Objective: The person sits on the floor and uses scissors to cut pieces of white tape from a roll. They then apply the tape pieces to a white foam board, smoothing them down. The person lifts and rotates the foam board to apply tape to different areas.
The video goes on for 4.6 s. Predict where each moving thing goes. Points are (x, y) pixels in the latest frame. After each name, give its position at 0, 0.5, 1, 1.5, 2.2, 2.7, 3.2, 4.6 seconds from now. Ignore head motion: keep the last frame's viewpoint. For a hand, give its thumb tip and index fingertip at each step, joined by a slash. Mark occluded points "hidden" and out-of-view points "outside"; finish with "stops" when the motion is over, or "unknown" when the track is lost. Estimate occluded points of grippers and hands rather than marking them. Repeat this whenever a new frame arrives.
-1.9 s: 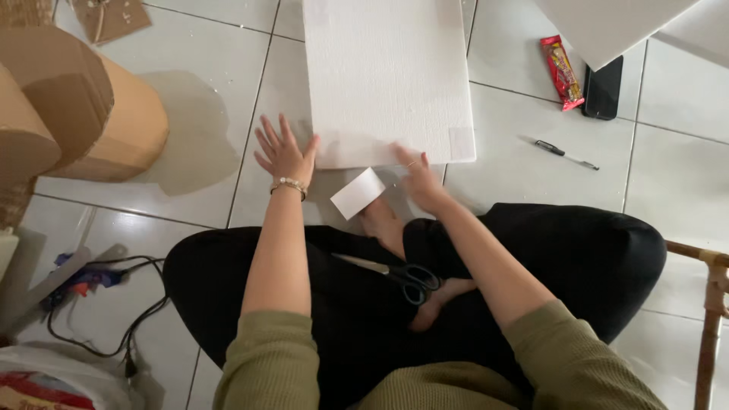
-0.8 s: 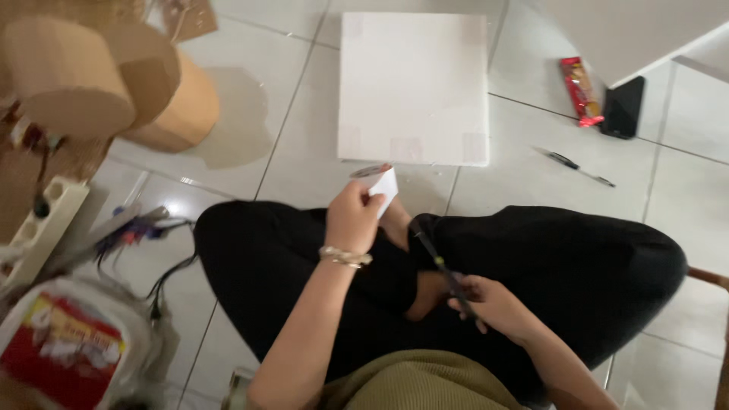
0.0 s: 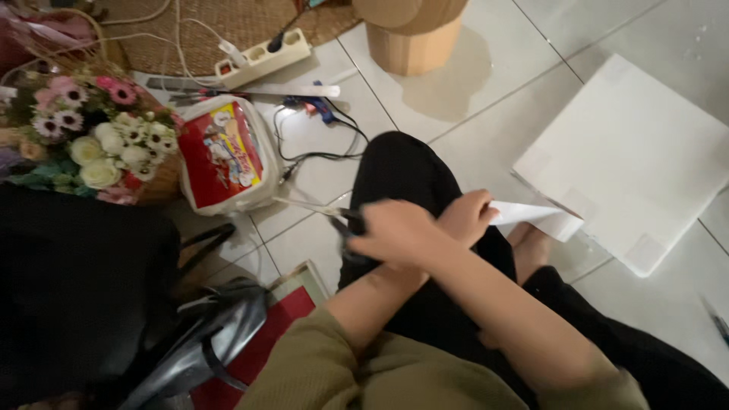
black-handled scissors: (339, 216) (494, 279) (486, 273) (482, 251) (456, 269) (489, 304) (477, 303) (477, 303)
piece of white tape: hidden hidden hidden hidden (481, 202) (592, 217) (724, 144) (704, 106)
left hand: (502, 212)/(494, 208) (485, 208)/(482, 212) (490, 193)/(482, 197) (491, 191)/(484, 198) (481, 190)/(474, 190) (589, 199)/(582, 202) (624, 102)/(579, 64) (557, 170)/(578, 148)
right hand: (354, 247)/(374, 241) (482, 317)/(478, 300) (500, 288)/(490, 297) (501, 258)/(490, 272) (473, 281)/(481, 293) (554, 303)/(563, 292) outside (707, 114)/(724, 126)

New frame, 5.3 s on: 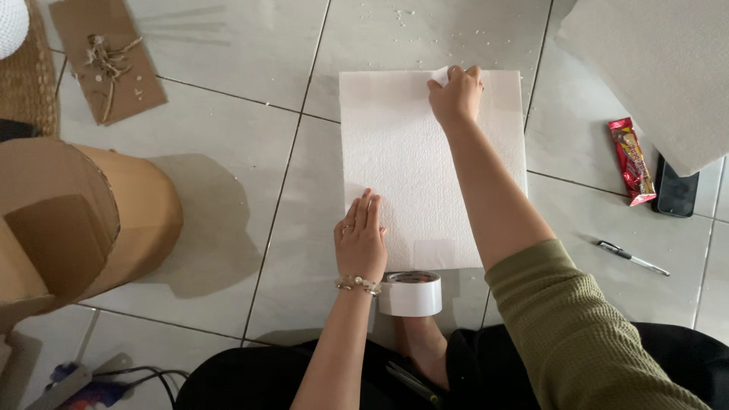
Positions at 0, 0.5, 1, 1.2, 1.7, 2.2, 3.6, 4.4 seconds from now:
black-handled scissors: (424, 389) (424, 389) (424, 389) (424, 389) (433, 379) (429, 362) (394, 369) (433, 397)
roll of white tape: (411, 294) (411, 294) (411, 294) (411, 294) (411, 294) (411, 312) (407, 297) (407, 297)
piece of white tape: hidden hidden hidden hidden hidden hidden (350, 354) (428, 266)
left hand: (380, 237)/(380, 204) (381, 237)/(380, 205) (385, 238)/(380, 206) (386, 236)/(380, 203) (356, 277)/(354, 280) (395, 331)/(388, 328) (333, 369)/(323, 365) (404, 265)/(403, 258)
right hand: (432, 86)/(445, 88) (429, 90)/(466, 50) (404, 90)/(472, 75) (455, 88)/(492, 67) outside outside outside (446, 280)/(445, 269)

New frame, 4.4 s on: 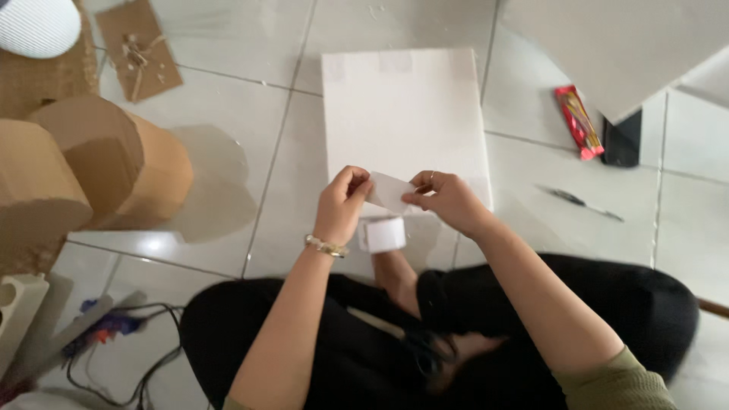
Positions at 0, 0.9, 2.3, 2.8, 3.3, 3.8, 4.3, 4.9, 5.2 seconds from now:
black-handled scissors: (415, 344) (415, 344) (415, 344) (415, 344) (415, 344) (415, 344) (415, 344) (414, 338) (414, 329)
roll of white tape: (383, 233) (383, 233) (383, 233) (383, 233) (383, 233) (383, 233) (383, 233) (388, 235) (398, 250)
piece of white tape: (391, 191) (330, 131) (341, 129) stops
left hand: (370, 190)/(370, 185) (326, 148)/(327, 150) (334, 185)/(323, 158) (337, 187)/(333, 147) (339, 186)/(332, 146) (336, 185)/(331, 143) (332, 179)/(331, 169) (408, 253)/(403, 236) (406, 273)/(400, 254)
right hand: (408, 205)/(408, 198) (351, 146)/(347, 153) (347, 133)/(352, 135) (343, 133)/(350, 134) (336, 133)/(354, 128) (336, 118)/(379, 108) (408, 174)/(422, 153) (443, 373)/(436, 354) (438, 359)/(443, 354)

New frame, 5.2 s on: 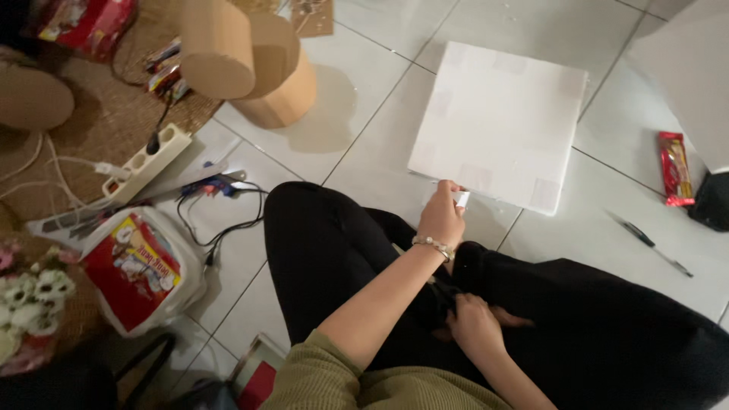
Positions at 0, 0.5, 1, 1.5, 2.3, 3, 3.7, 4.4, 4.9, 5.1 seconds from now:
black-handled scissors: (440, 294) (505, 319) (464, 298) (431, 289) (425, 243) (419, 250) (444, 277) stops
piece of white tape: hidden hidden hidden hidden hidden (389, 202) (472, 197) (516, 129) (506, 117) (504, 121)
left hand: (459, 214)/(459, 198) (443, 209)/(439, 191) (394, 207)/(382, 196) (387, 210)/(374, 198) (385, 207)/(370, 198) (376, 205)/(359, 191) (458, 186)/(480, 164) (389, 113)/(376, 77) (429, 171)/(437, 147) (429, 171)/(437, 145)
right hand: (453, 319)/(459, 318) (507, 368)/(513, 357) (449, 334)/(450, 323) (426, 322)/(433, 318) (422, 259)/(424, 270) (412, 266)/(422, 273) (490, 222)/(496, 208) (535, 138)/(536, 139) (516, 117)/(518, 121) (512, 122)/(516, 124)

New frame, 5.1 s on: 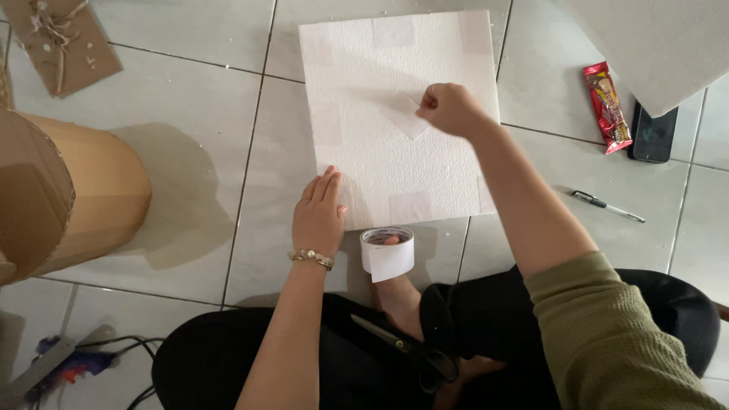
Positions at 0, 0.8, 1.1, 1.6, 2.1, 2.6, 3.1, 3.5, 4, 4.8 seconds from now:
black-handled scissors: (410, 350) (410, 350) (410, 350) (409, 346) (409, 375) (374, 341) (376, 343) (371, 346) (368, 341) (368, 369)
roll of white tape: (388, 252) (388, 252) (388, 252) (385, 271) (391, 270) (386, 263) (385, 260) (384, 260) (377, 261) (374, 272)
left hand: (343, 217)/(339, 183) (344, 217)/(340, 184) (346, 221)/(338, 227) (364, 299)/(357, 297) (310, 334)/(308, 332) (306, 329)/(305, 328) (302, 326)/(303, 327) (302, 328)/(301, 327) (302, 331)/(300, 329) (288, 348)/(287, 345)
right hand: (417, 119)/(423, 119) (392, 118)/(449, 89) (448, 250)/(454, 254) (438, 381)/(441, 374) outside (374, 372)/(382, 378) (375, 376)/(383, 379) (374, 378)/(382, 382) (366, 373)/(382, 383) (372, 402)/outside

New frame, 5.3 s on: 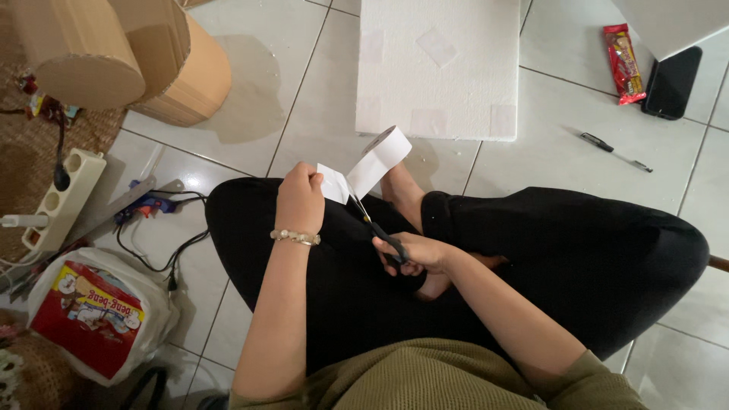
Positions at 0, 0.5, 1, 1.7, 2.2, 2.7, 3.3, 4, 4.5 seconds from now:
black-handled scissors: (374, 228) (378, 245) (366, 232) (352, 210) (354, 209) (421, 242) (556, 143) (556, 146) hidden
roll of white tape: (390, 147) (391, 139) (391, 142) (391, 141) (386, 143) (386, 143) (314, 97) (293, 123) (293, 123)
piece of white tape: hidden hidden hidden (313, 190) (290, 196) (274, 111) (314, 42) (454, 91) (485, 92)
left hand: (318, 181)/(318, 187) (302, 171)/(300, 175) (297, 192)/(299, 198) (300, 202)/(303, 206) (275, 206)/(277, 208) (329, 162)/(281, 136) (310, 131)/(315, 75) (440, 150)/(432, 116) (471, 127)/(467, 113)
right hand: (370, 244)/(385, 269) (373, 268)/(387, 285) (363, 255)/(373, 276) (346, 226)/(360, 252) (350, 224)/(357, 255) (411, 279)/(421, 263) (556, 174)/(582, 161) (481, 113)/(472, 111) (503, 94)/(506, 86)

